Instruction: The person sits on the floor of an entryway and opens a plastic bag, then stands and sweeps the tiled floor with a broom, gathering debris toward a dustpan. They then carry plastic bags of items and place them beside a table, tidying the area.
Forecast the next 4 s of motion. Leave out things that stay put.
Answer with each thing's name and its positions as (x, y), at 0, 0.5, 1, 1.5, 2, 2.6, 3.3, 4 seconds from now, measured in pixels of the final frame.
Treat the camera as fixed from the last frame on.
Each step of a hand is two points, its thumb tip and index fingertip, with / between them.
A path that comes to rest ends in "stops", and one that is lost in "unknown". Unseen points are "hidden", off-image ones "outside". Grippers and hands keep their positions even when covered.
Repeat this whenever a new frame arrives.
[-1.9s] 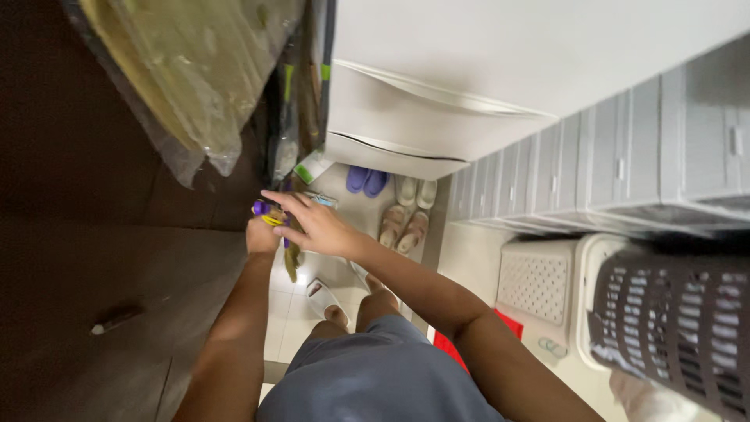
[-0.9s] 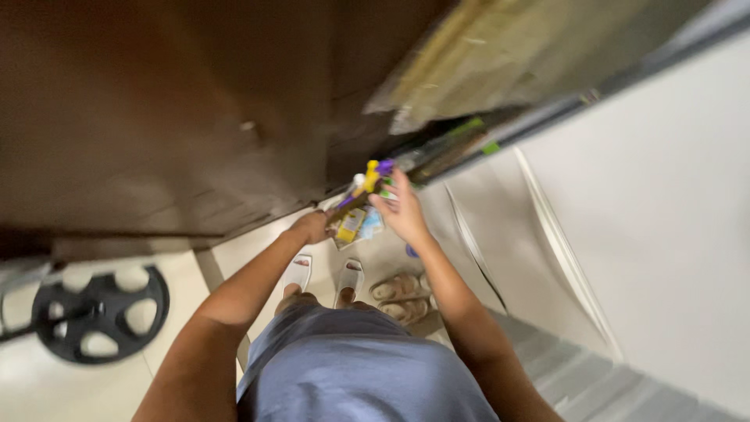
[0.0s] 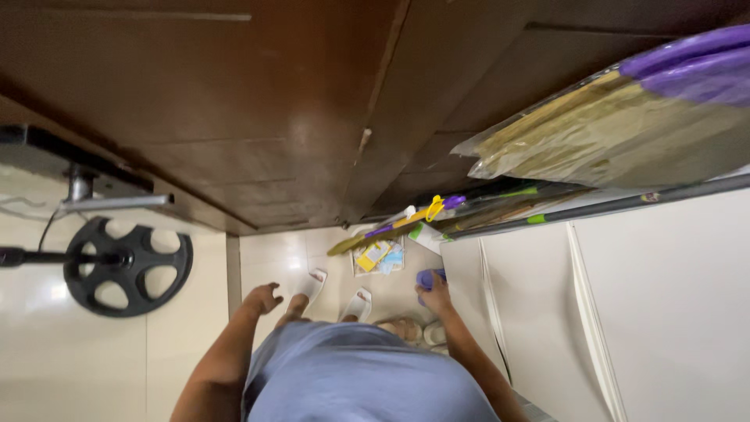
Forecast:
left hand: (288, 297)/(281, 280) (309, 282)/(308, 264) (316, 277)/(318, 260) (297, 290)/(296, 272) (311, 279)/(312, 263) (301, 280)/(300, 264) (301, 281)/(300, 266) (293, 284)/(291, 269)
right hand: (410, 282)/(431, 260) (412, 296)/(433, 278) (404, 286)/(422, 269) (407, 318)/(413, 307) (409, 294)/(420, 282) (402, 309)/(408, 301) (399, 316)/(403, 304) (391, 314)/(396, 312)

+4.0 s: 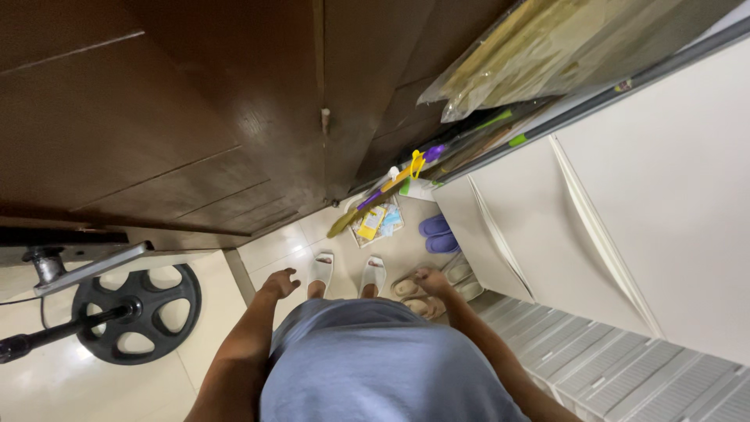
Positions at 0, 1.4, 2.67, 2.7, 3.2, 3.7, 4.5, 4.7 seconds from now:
left hand: (305, 281)/(297, 267) (305, 278)/(299, 263) (304, 275)/(299, 260) (304, 275)/(299, 260) (301, 267)/(298, 251) (289, 266)/(290, 251) (352, 271)/(355, 255) (379, 282)/(384, 268)
right hand: (408, 278)/(411, 273) (406, 287)/(411, 276) (408, 288)/(419, 264) (408, 288)/(421, 262) (400, 301)/(408, 291) (390, 315)/(401, 309) (423, 353)/(432, 348) (434, 378)/(443, 376)

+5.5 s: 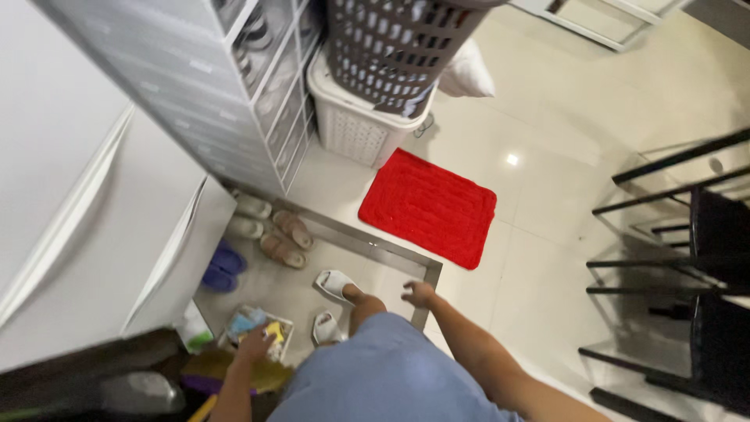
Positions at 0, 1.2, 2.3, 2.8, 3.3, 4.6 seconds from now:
left hand: (288, 325)/(275, 308) (387, 299)/(371, 299) (438, 263)/(439, 254) (459, 238)/(461, 231) (550, 289)/(549, 286) outside
right hand: (396, 298)/(402, 283) (495, 330)/(501, 321) (519, 355)/(530, 357) (535, 336)/(540, 340) (621, 360)/(624, 362) outside

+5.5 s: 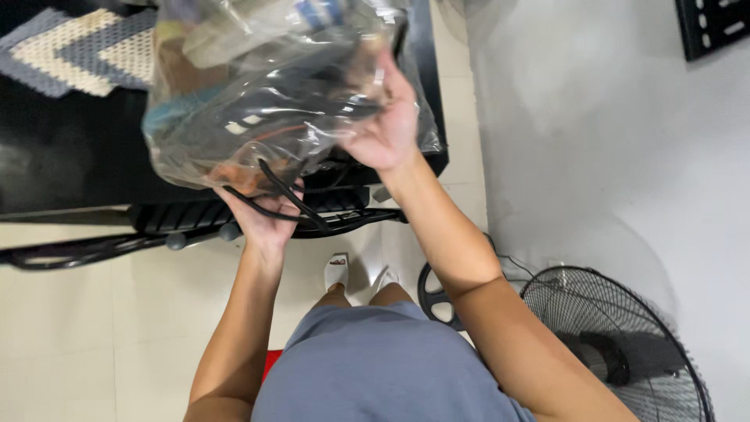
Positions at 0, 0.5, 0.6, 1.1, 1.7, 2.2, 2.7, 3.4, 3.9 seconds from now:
clear bag of shoes with orange and teal sandals: (275, 88) (519, 80) (570, 76) (565, 101) (499, 142) (499, 127) (493, 139) stops
left hand: (208, 178)/(260, 155) (380, 75)/(414, 81) (443, 55)/(455, 74) (548, 72)/(535, 96) (491, 118)/(480, 125) (509, 125)/(502, 115) (522, 136)/(520, 134) (463, 43)/(461, 30) (292, 136)/(242, 157)
right hand: (386, 52)/(364, 70) (693, 102)/(673, 93) (717, 105)/(709, 97) (624, 143)/(628, 143) (530, 188)/(526, 181) (509, 169)/(506, 161) (540, 152)/(532, 157) (511, 96)/(505, 86) (387, 132)/(394, 73)

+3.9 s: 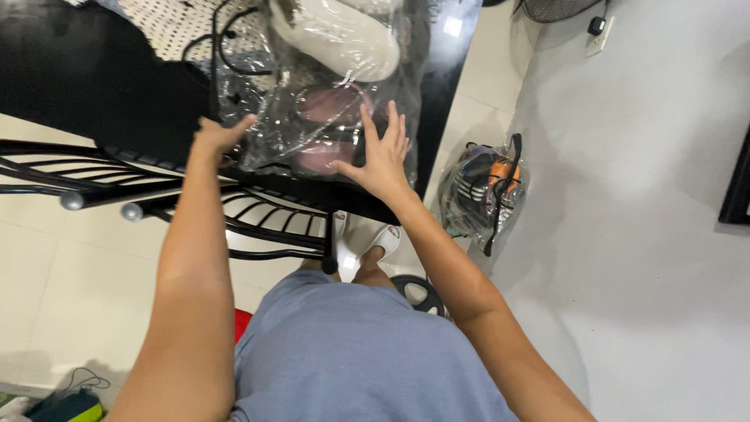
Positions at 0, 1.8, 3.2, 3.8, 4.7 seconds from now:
clear bag of white and pink shoes: (322, 82) (570, 150) (465, 160) (478, 147) (478, 147)
right hand: (335, 168)/(364, 108) (620, 191)/(626, 189) (477, 219)/(480, 224) (516, 171)/(517, 165) outside

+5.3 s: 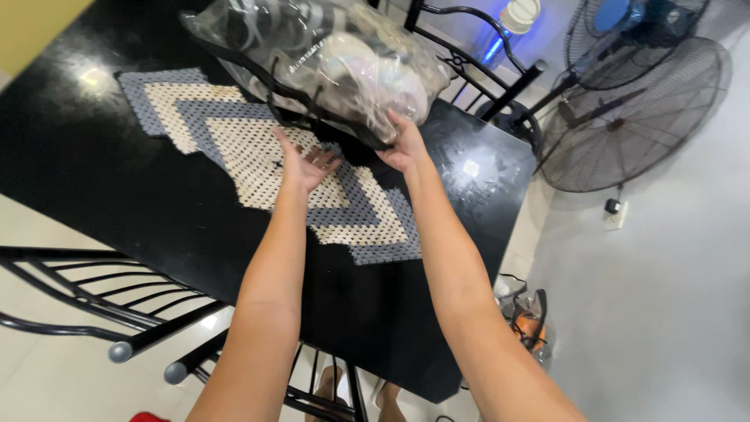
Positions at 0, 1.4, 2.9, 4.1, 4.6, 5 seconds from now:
clear bag of pastel and black sneakers: (328, 64) (697, 360) (584, 342) (616, 405) hidden hidden
left hand: (275, 130)/(305, 147) (621, 247)/(617, 255) (542, 378)/(544, 359) (367, 417)/(361, 380) outside outside
right hand: (391, 111)/(376, 112) outside (585, 363)/(624, 367) (463, 339)/(482, 298) outside outside

